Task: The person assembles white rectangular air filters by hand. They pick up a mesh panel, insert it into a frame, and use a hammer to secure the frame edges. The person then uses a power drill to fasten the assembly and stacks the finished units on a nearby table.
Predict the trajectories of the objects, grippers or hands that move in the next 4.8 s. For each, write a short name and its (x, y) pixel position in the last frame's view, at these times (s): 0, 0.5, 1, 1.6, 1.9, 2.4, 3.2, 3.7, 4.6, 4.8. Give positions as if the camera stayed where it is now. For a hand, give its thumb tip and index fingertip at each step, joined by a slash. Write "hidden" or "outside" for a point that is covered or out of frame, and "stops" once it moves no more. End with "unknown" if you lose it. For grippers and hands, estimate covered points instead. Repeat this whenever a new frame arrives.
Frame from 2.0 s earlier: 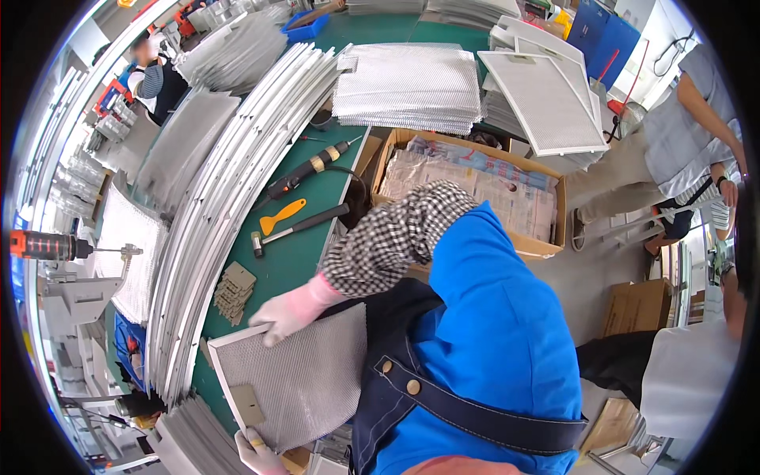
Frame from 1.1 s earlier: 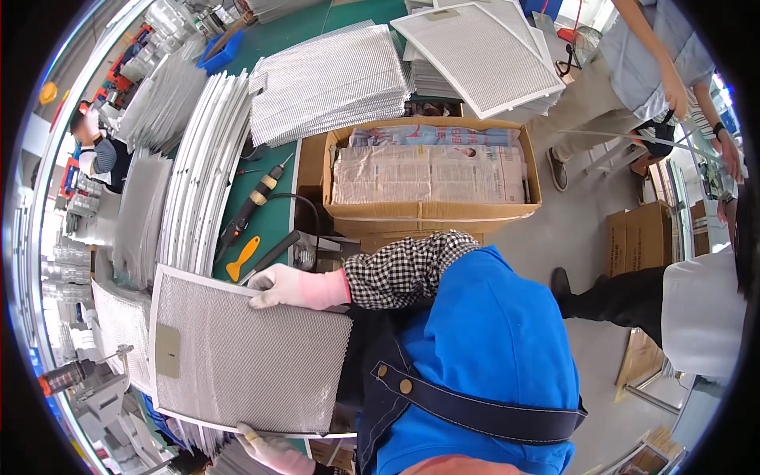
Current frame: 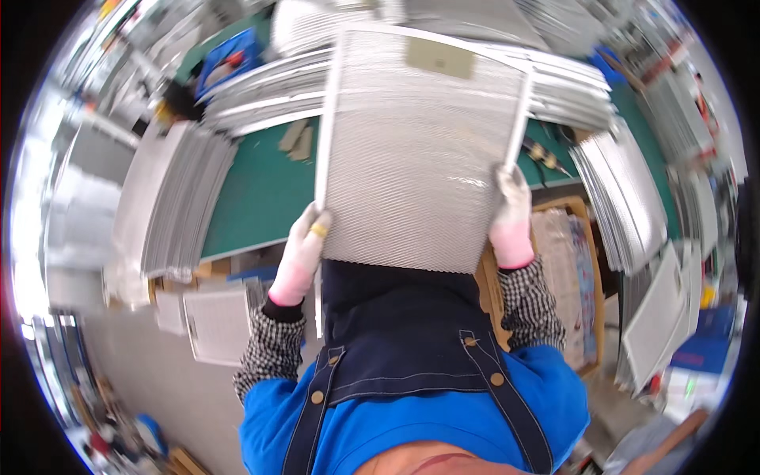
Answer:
framed metal mesh filter panel: (416, 154) (412, 126) (412, 119) (463, 70) (499, 89) (477, 99) (408, 89) (378, 259) (362, 264) (373, 258)
left hand: (327, 213)/(335, 207) (319, 214)/(310, 195) (313, 211)/(309, 196) (263, 163)/(275, 150) (298, 134)/(275, 111) (292, 136)/(311, 135) (358, 207)/(360, 193) (335, 202)/(334, 192) (369, 200)/(360, 193) (405, 192)/(392, 183)
right hand: (501, 171)/(491, 164) (517, 148)/(501, 134) (516, 148)/(512, 142) (558, 163)/(539, 139) (553, 179)/(550, 163) (546, 169)/(541, 156) (526, 94)/(515, 80) (386, 197)/(390, 185) (406, 189)/(415, 178) (429, 184)/(436, 182)

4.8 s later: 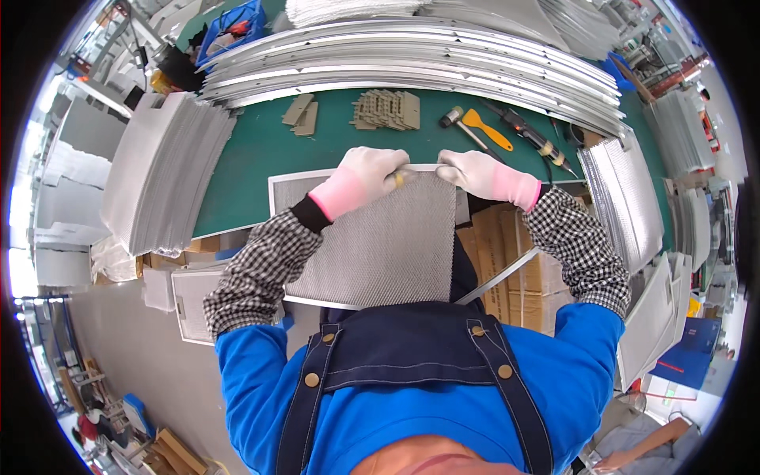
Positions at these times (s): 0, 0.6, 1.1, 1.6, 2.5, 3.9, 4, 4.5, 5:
framed metal mesh filter panel: (374, 243) (380, 246) (337, 264) (332, 282) (345, 252) (399, 195) (402, 198) (383, 197) (420, 204)
yellow plastic scraper: (486, 128) (486, 128) (479, 107) (470, 109) (453, 115) hidden hidden (471, 120) (471, 120)
left hand: (412, 178)/(399, 167) (424, 184)/(414, 178) (355, 185)/(351, 181) (359, 188)/(352, 181) (364, 186)/(375, 163) (305, 197)/(316, 204) (321, 188)/(323, 187) (388, 133)/(374, 108) (394, 154)/(390, 140)
right hand: (438, 171)/(443, 170) (445, 179)/(454, 192) (487, 118)/(490, 104) (267, 270)/(253, 270) (471, 125)/(460, 113) (480, 132)/(468, 111) (461, 127)/(457, 121) (415, 122)/(410, 114) (479, 152)/(477, 141)

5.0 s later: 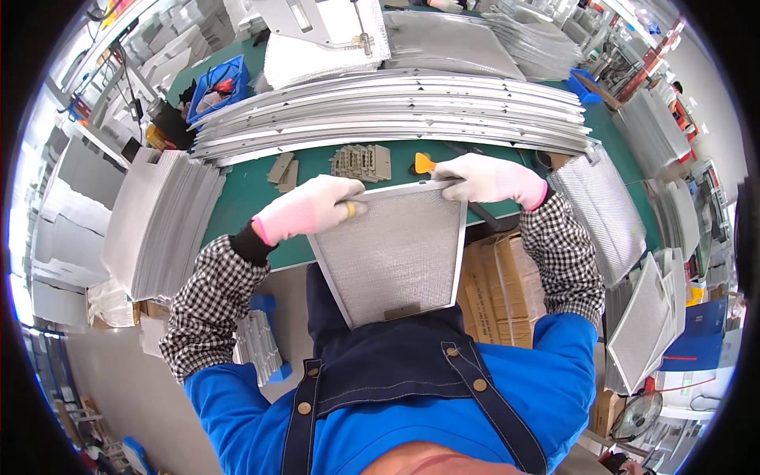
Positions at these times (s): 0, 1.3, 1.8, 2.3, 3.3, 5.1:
framed metal mesh filter panel: (392, 252) (416, 266) (396, 265) (387, 258) (320, 207) (294, 195)
black-handled hammer: (481, 213) hidden hidden hidden (459, 193) (644, 233)
left hand: (362, 209)/(359, 196) (367, 245)/(373, 221) (361, 238)/(353, 222) (323, 215)/(319, 192) (361, 175)/(355, 160) (355, 136)/(338, 131)
right hand: (442, 196)/(441, 185) (434, 226)/(404, 213) (433, 219)/(400, 207) (359, 206)/(351, 188) (453, 170)/(454, 168) (658, 230)/(655, 223)

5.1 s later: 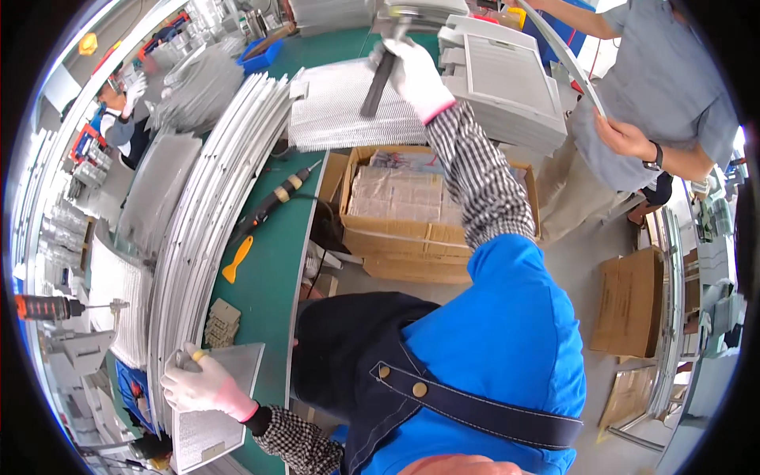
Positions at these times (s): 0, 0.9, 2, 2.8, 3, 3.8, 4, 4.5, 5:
framed metal mesh filter panel: (214, 410) (221, 396) (222, 405) (200, 426) (204, 427) (205, 430) (204, 436) (205, 431) (200, 423)
black-handled hammer: (386, 65) (511, 48) (443, 55) (230, 321) (216, 349) (247, 256) (204, 331) stops
orange power drill with grey screw feeder: (47, 308) (47, 308) (47, 308) hidden hidden hidden hidden (88, 334) (93, 366)
left hand: (184, 344)/(176, 357) (180, 352)/(173, 369) (185, 358)/(179, 373) (196, 338)/(170, 347) (197, 341)/(177, 353) (204, 346)/(189, 360) (204, 349)/(190, 363) (198, 337)/(186, 352) (199, 337)/(179, 337)
right hand: (383, 48)/(376, 50) (500, 46)/(494, 48) (444, 49)/(435, 54) (214, 304)/(212, 310) (196, 324)/(211, 325) (248, 250)/(233, 243) (132, 269)/(119, 255) unknown

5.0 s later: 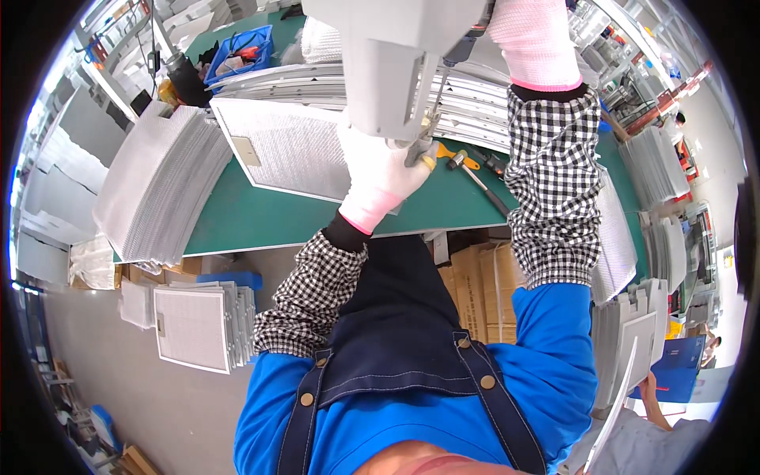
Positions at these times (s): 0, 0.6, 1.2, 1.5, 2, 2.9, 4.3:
framed metal mesh filter panel: (303, 150) (301, 151) (296, 151) (289, 146) (290, 127) (289, 106) (297, 155)
orange power drill with grey screw feeder: (473, 26) (447, 40) (493, 1) (495, 13) (515, 28) (509, 29) (481, 25)
left hand: (428, 147)/(427, 124) (426, 160)/(422, 143) (425, 152)/(415, 117) (406, 132)/(381, 70) (411, 128)/(419, 63) (401, 100)/(424, 42) (421, 152)/(414, 125)

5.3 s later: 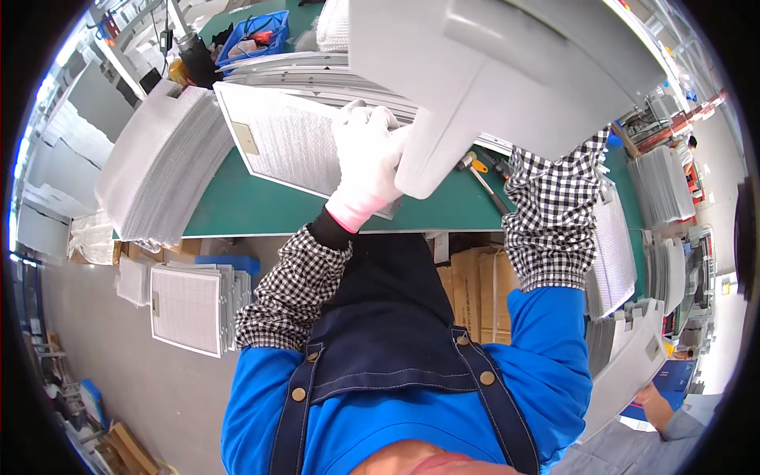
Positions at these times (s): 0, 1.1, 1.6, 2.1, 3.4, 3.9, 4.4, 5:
framed metal mesh filter panel: (297, 142) (290, 213) (313, 202) (358, 215) (405, 243) (393, 248) (351, 210) (350, 214)
orange power drill with grey screw feeder: (505, 65) (522, 91) (498, 83) (473, 76) (401, 103) (374, 117) (510, 33) hidden
left hand: (418, 148)/(415, 130) (210, 224)/(179, 211) (206, 170)/(201, 156) (295, 160)/(306, 153) (372, 218)/(378, 196) (364, 207)/(361, 168) (284, 197)/(293, 202) (278, 195)/(288, 196)

